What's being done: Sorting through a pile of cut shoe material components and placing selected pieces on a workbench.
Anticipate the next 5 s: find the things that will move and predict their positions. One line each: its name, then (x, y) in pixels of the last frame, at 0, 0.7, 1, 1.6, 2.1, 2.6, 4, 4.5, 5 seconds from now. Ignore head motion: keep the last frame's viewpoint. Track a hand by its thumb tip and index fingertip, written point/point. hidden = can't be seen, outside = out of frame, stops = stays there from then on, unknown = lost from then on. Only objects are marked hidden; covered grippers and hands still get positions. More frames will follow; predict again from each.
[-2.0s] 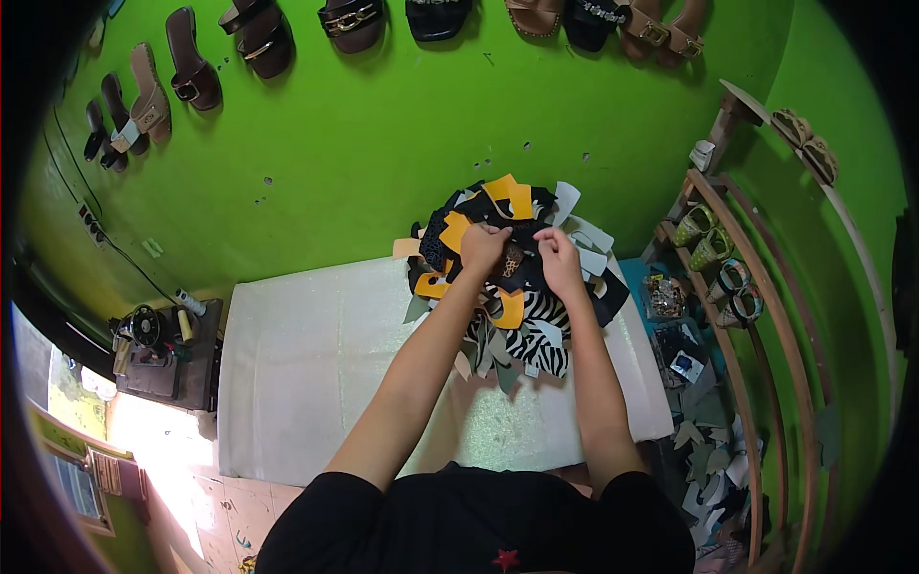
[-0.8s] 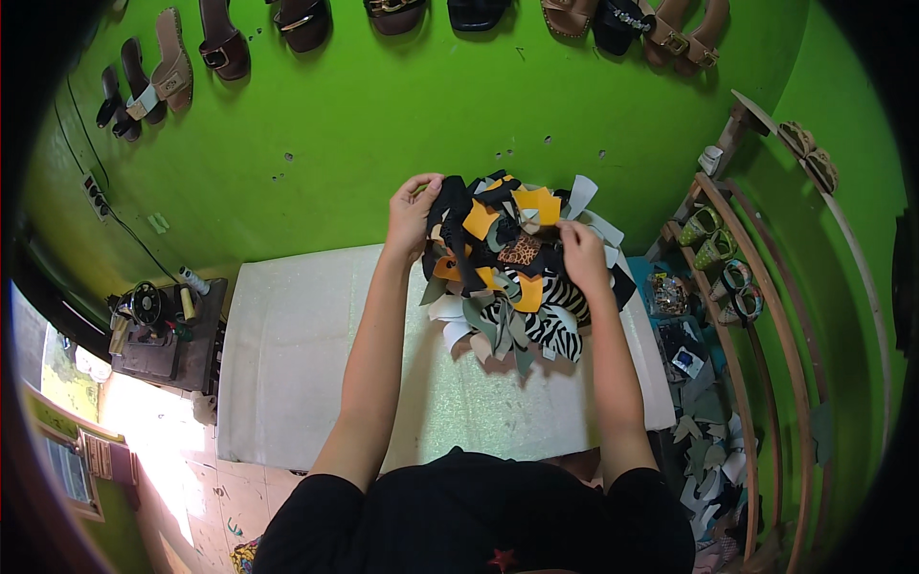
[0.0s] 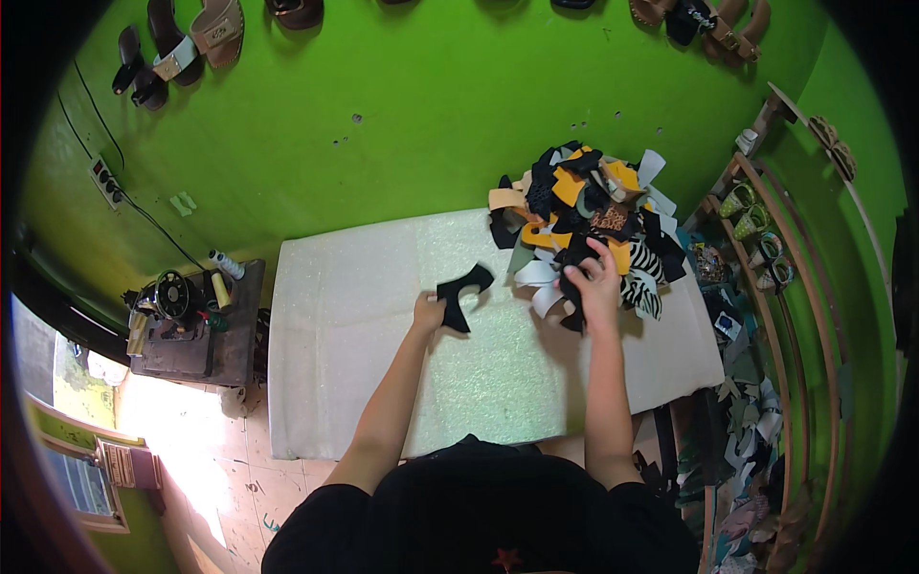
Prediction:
black U-shaped shoe upper piece: (459, 286) (440, 320) (456, 309) (455, 310) (452, 312) (455, 305) (435, 290) (420, 275) (422, 276)
black U-shaped shoe upper piece: (573, 268) (470, 300) (466, 304) (464, 305) (462, 308) (460, 303) (435, 290) (423, 275) (422, 276)
left hand: (444, 300)/(436, 293) (449, 333)/(447, 334) (438, 328)/(436, 329) (435, 335)/(428, 329) (446, 348)/(442, 331) (454, 343)/(441, 327) (433, 297)/(427, 291) (415, 280)/(409, 274) (412, 279)/(404, 282)
right hand: (566, 272)/(583, 244) (485, 308)/(504, 295) (488, 304)/(499, 298) (488, 309)/(503, 309) (488, 321)/(499, 315) (493, 309)/(501, 304) (463, 294)/(465, 277) (454, 274)/(456, 269) (455, 272)/(458, 269)

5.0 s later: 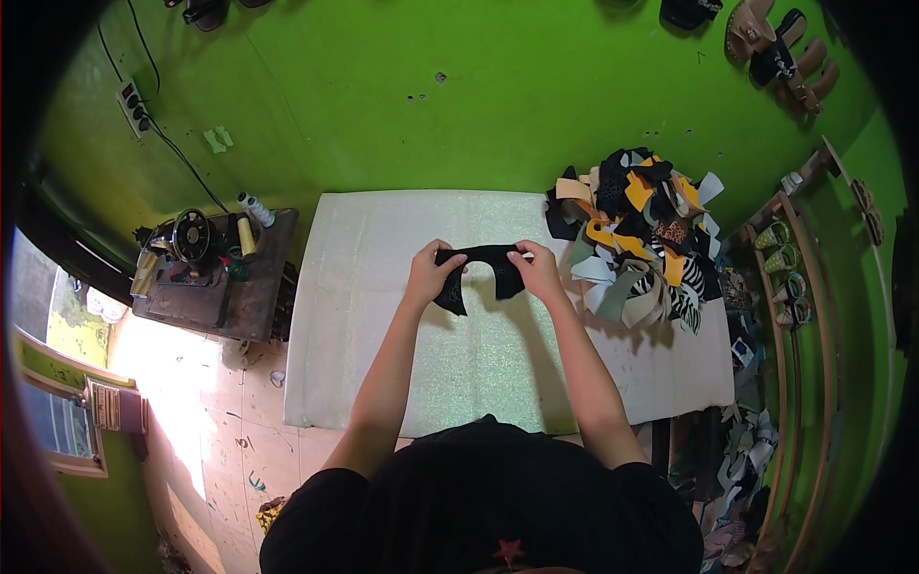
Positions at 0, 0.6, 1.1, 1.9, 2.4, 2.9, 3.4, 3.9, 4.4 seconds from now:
black U-shaped shoe upper piece: (478, 254) (450, 259) (413, 223) stops
black U-shaped shoe upper piece: (478, 254) (450, 259) (413, 223) stops
left hand: (464, 256)/(454, 257) (435, 275)/(434, 273) (390, 247)/(386, 239) (393, 256)/(383, 245) (479, 321)/(469, 294) (530, 294)/(527, 271) (597, 223)/(594, 207) (603, 200)/(597, 192) (613, 193)/(609, 187)
right hand: (508, 255)/(510, 252) (470, 261)/(474, 257) (437, 234)/(445, 232) (430, 247)/(437, 232) (496, 274)/(500, 262) (645, 242)/(652, 236) (622, 230)/(624, 210) (641, 222)/(649, 207) (643, 177)/(654, 163)

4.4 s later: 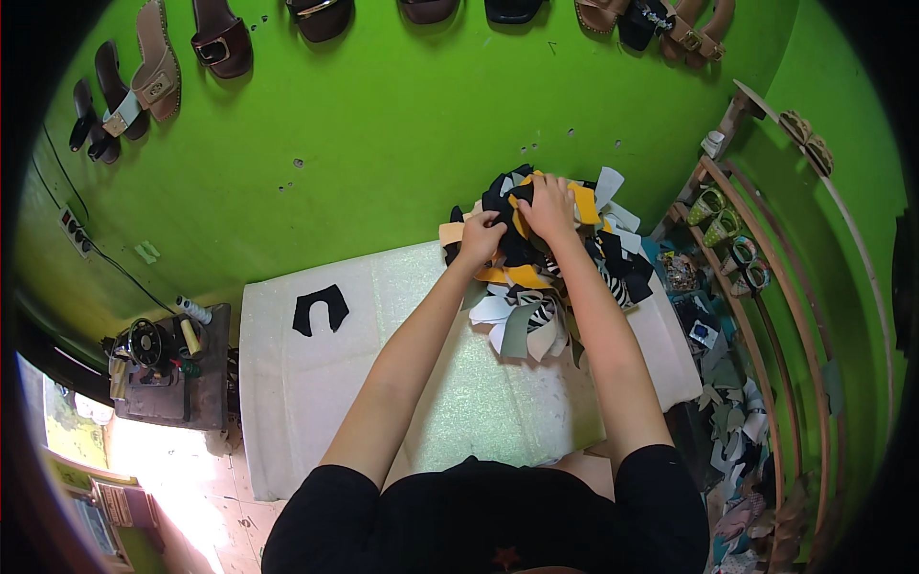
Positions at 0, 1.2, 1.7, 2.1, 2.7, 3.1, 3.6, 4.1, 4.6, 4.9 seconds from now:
black textured U-shaped shoe upper piece: (494, 210) (475, 211) (453, 287) (446, 295) (448, 324) (443, 322) (438, 326) (440, 337) (449, 332) (450, 329)
black textured U-shaped shoe upper piece: (527, 191) (570, 190) (496, 235) (479, 268) (481, 291) (447, 312) (441, 320) (445, 331) stops
left hand: (501, 224)/(497, 218) (486, 218)/(471, 206) (455, 288)/(460, 270) (442, 299)/(457, 290) (428, 316)/(464, 298) (442, 314)/(459, 311) (439, 323)/(451, 324) (433, 332)/(454, 338) (426, 337)/(446, 336) (431, 332)/(442, 336)
right hand: (524, 198)/(533, 180) (557, 190)/(559, 187) (486, 240)/(491, 238) (466, 264)/(482, 238) (497, 279)/(503, 279) (503, 305)/(509, 299) (469, 327)/(478, 322) (471, 337)/(472, 340) (475, 334)/(477, 329) (470, 334)/(473, 322)

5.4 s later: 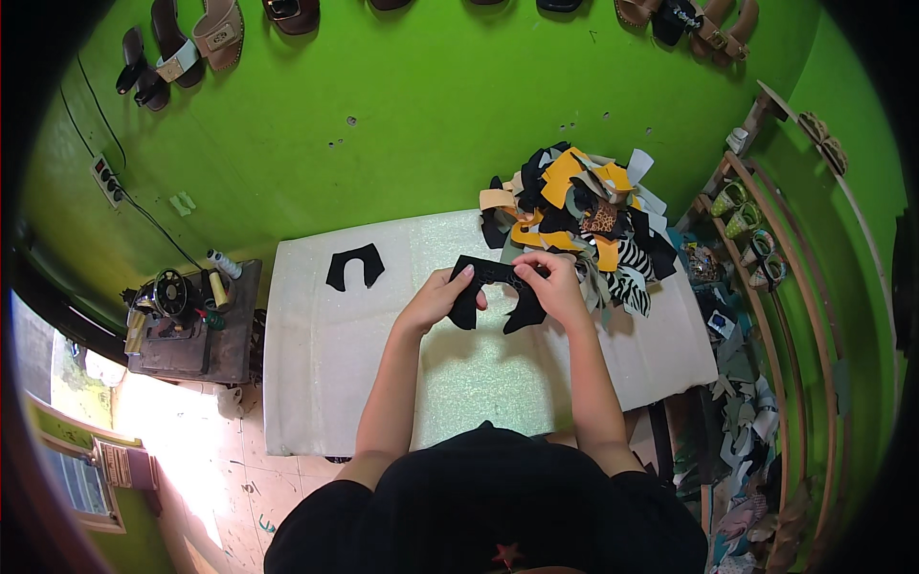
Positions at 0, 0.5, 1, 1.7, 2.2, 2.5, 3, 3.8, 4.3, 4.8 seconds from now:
black textured U-shaped shoe upper piece: (497, 273) (475, 277) (417, 291) (352, 258) (352, 257) (353, 254) (361, 253) (350, 254) stops
black textured U-shaped shoe upper piece: (497, 273) (475, 277) (417, 291) (352, 258) (352, 257) (353, 254) (361, 253) (350, 254) stops
left hand: (471, 268)/(483, 289) (450, 275)/(460, 293) (403, 304)/(411, 303) (340, 283)/(341, 284) (342, 280)/(336, 277) (355, 274)/(345, 252) (366, 266)/(363, 250) (368, 281)/(361, 263) (355, 293)/(345, 273) (410, 318)/(397, 295)
right hand: (517, 269)/(516, 265) (504, 278)/(502, 280) (453, 300)/(453, 300) (383, 263)/(387, 261) (384, 261)/(388, 259) (384, 264)/(391, 256) (381, 268)/(387, 253) (380, 268)/(385, 255) (378, 276)/(387, 259) (437, 305)/(439, 295)

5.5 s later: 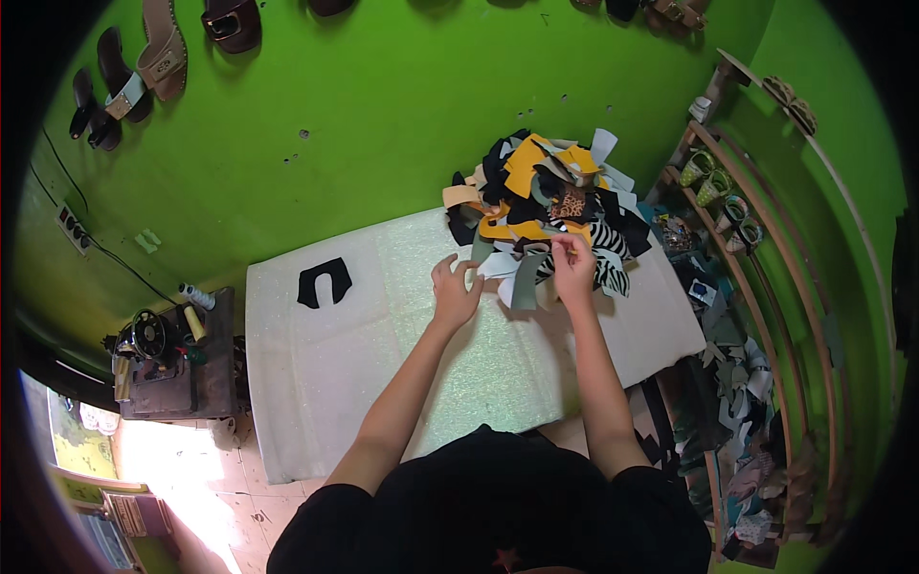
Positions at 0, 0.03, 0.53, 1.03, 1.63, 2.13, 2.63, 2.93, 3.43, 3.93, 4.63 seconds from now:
black patterned U-shaped shoe upper piece: hidden hidden hidden (509, 212) (507, 209) (490, 233) (483, 253) (468, 278) (470, 314) (451, 314) (449, 321)
black patterned U-shaped shoe upper piece: hidden hidden (606, 206) (610, 199) (612, 200) (586, 223) (571, 239) (535, 251) (464, 266) (442, 280) (450, 314)
left hand: (481, 279)/(476, 265) (484, 275)/(478, 261) (519, 232)/(513, 221) (514, 225)/(503, 213) (505, 214)/(497, 213) (477, 229)/(477, 230) (462, 256)/(458, 245) (457, 272)/(452, 251) (461, 298)/(468, 283) (434, 282)/(443, 291) (454, 310)/(454, 308)
right hand: (556, 244)/(555, 239) (563, 241)/(561, 236) (599, 220)/(614, 205) (621, 201)/(626, 199) (615, 183)/(618, 183) (588, 205)/(589, 201) (574, 226)/(579, 212) (547, 234)/(547, 229) (483, 261)/(492, 252) (467, 316)/(478, 307) (465, 312)/(454, 295)

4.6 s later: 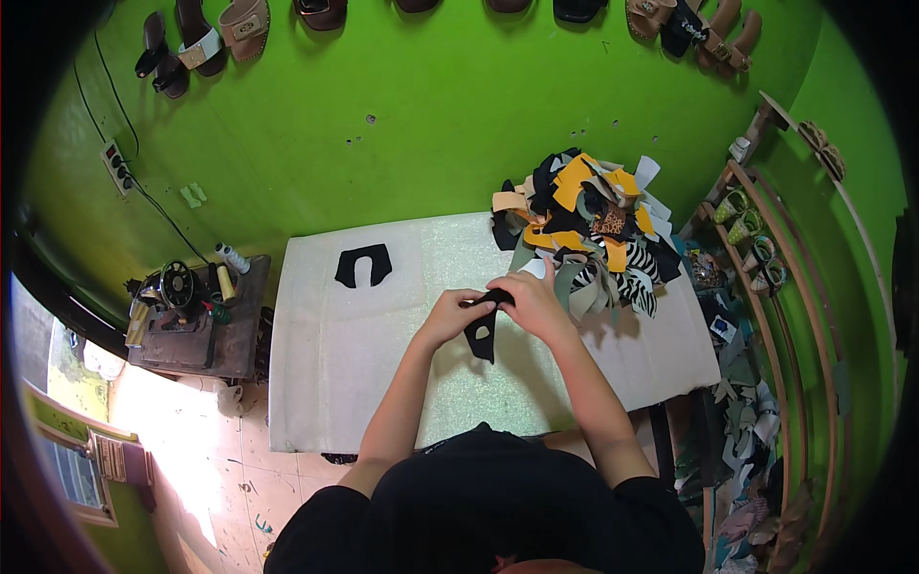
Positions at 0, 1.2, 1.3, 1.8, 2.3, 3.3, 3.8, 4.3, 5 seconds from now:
black patterned U-shaped shoe upper piece: (484, 316) (482, 272) (482, 269) (510, 271) (485, 274) (437, 287) (417, 302) (386, 294) (368, 263)
black patterned U-shaped shoe upper piece: (485, 309) (482, 269) (479, 266) (510, 268) (485, 272) (437, 287) (417, 302) (386, 294) (368, 263)
left hand: (490, 305)/(489, 305) (440, 282)/(461, 272) (442, 282)/(463, 273) (447, 295)/(466, 297) (463, 291)/(480, 290) (405, 299)/(422, 298) (394, 309)/(399, 309) (367, 299)/(365, 299) (348, 279)/(344, 274)
right hand: (501, 308)/(493, 291) (507, 278)/(521, 277) (507, 281)/(522, 280) (515, 268)/(526, 254) (507, 273)/(513, 252) (468, 303)/(473, 274) (437, 298)/(441, 293) (402, 284)/(410, 282) (386, 258)/(392, 255)

